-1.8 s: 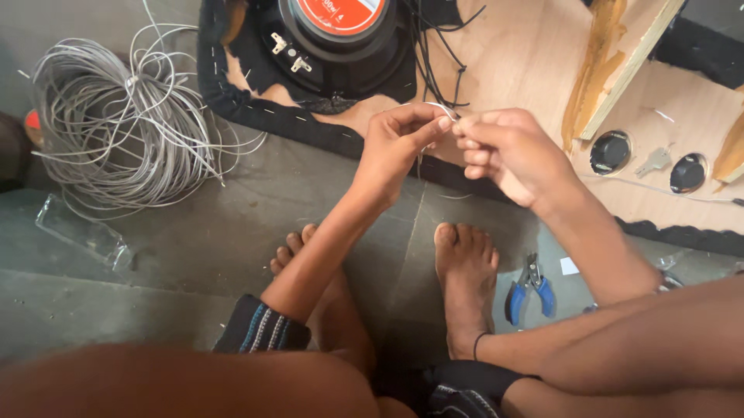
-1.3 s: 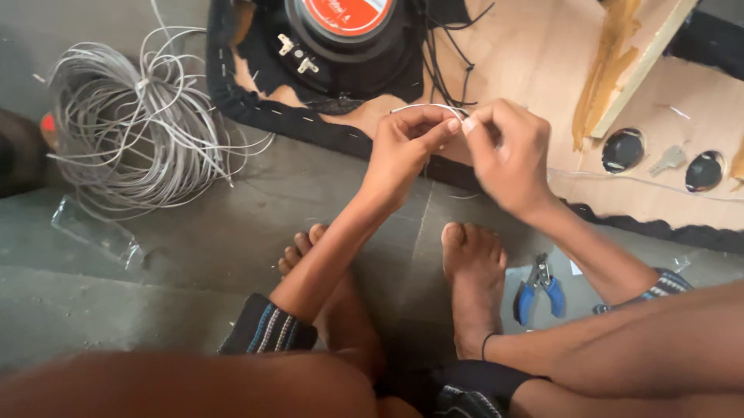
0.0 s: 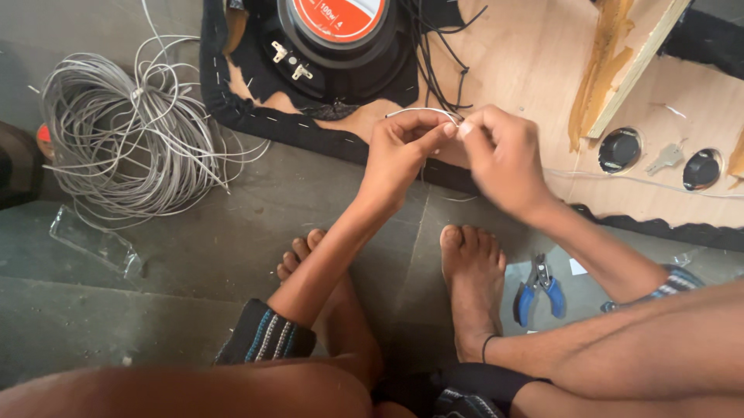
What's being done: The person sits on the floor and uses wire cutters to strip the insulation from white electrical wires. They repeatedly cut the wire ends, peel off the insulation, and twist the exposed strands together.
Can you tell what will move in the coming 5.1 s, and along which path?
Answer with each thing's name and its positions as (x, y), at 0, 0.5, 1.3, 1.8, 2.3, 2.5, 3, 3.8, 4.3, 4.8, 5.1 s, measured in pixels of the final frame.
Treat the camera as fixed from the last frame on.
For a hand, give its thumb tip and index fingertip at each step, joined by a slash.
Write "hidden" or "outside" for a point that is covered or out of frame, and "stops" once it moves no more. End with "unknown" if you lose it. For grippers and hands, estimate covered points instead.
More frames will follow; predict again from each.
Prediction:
thin white electrical wire: (451, 116) (451, 116) (453, 118) (453, 119) (454, 122) (454, 122) (455, 123) (458, 124) (463, 120) (463, 133) (467, 122)
left hand: (449, 126)/(453, 125) (450, 126)/(455, 124) (451, 128)/(454, 127) (452, 130)/(454, 128) (451, 131)/(453, 128) (449, 131)/(452, 126) (450, 130)/(453, 128) (452, 144)/(440, 113) (444, 111)/(441, 107) (449, 131)/(450, 124) (456, 128)/(458, 115)
right hand: (467, 123)/(466, 127) (467, 131)/(469, 122) (470, 128)/(471, 131) (467, 128)/(473, 129) (472, 139)/(471, 130) (471, 134)/(478, 132) (469, 135)/(476, 134) (471, 128)/(468, 138) (490, 130)/(488, 122) (478, 139)/(481, 135) (479, 125)/(483, 121)

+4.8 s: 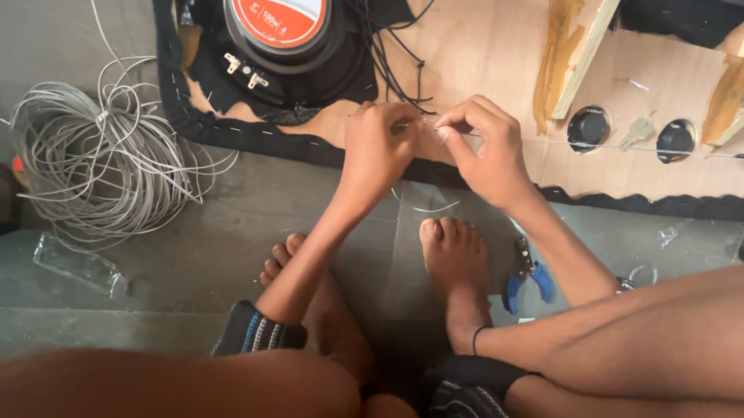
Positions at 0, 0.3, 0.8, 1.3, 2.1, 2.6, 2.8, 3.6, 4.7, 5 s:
thin white electrical wire: (430, 124) (432, 114) (431, 110) (463, 125) (523, 137) (543, 143) (508, 145) (439, 114) stops
left hand: (417, 123)/(418, 117) (423, 120)/(423, 107) (424, 113)/(423, 104) (434, 123)/(431, 113) (424, 124)/(418, 120) (431, 132)/(425, 125) (462, 127)/(450, 108) (423, 118)/(420, 109) (428, 118)/(425, 109) (430, 117)/(424, 111)
right hand: (445, 129)/(447, 125) (445, 115)/(448, 110) (440, 111)/(453, 99) (493, 138)/(503, 122) (651, 175)/(664, 152) (654, 175)/(666, 153) (586, 177)/(586, 158) (448, 113)/(465, 92) (448, 118)/(462, 107) (452, 115)/(456, 103)

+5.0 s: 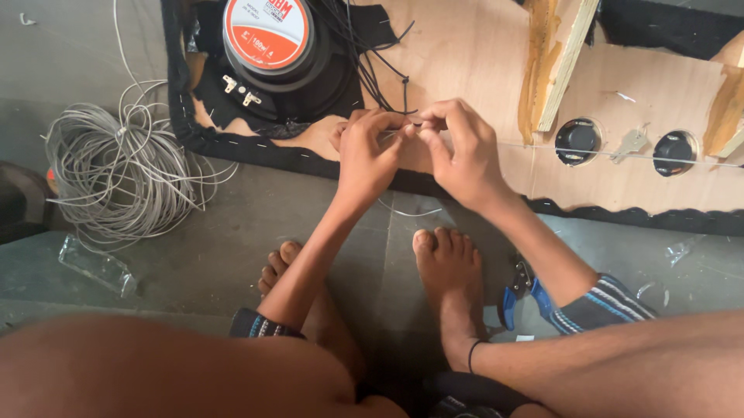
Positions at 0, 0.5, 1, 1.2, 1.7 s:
right hand: (428, 128)/(430, 117) (425, 124)/(408, 109) (430, 123)/(430, 103) (431, 128)/(432, 111) (430, 133)/(435, 124)

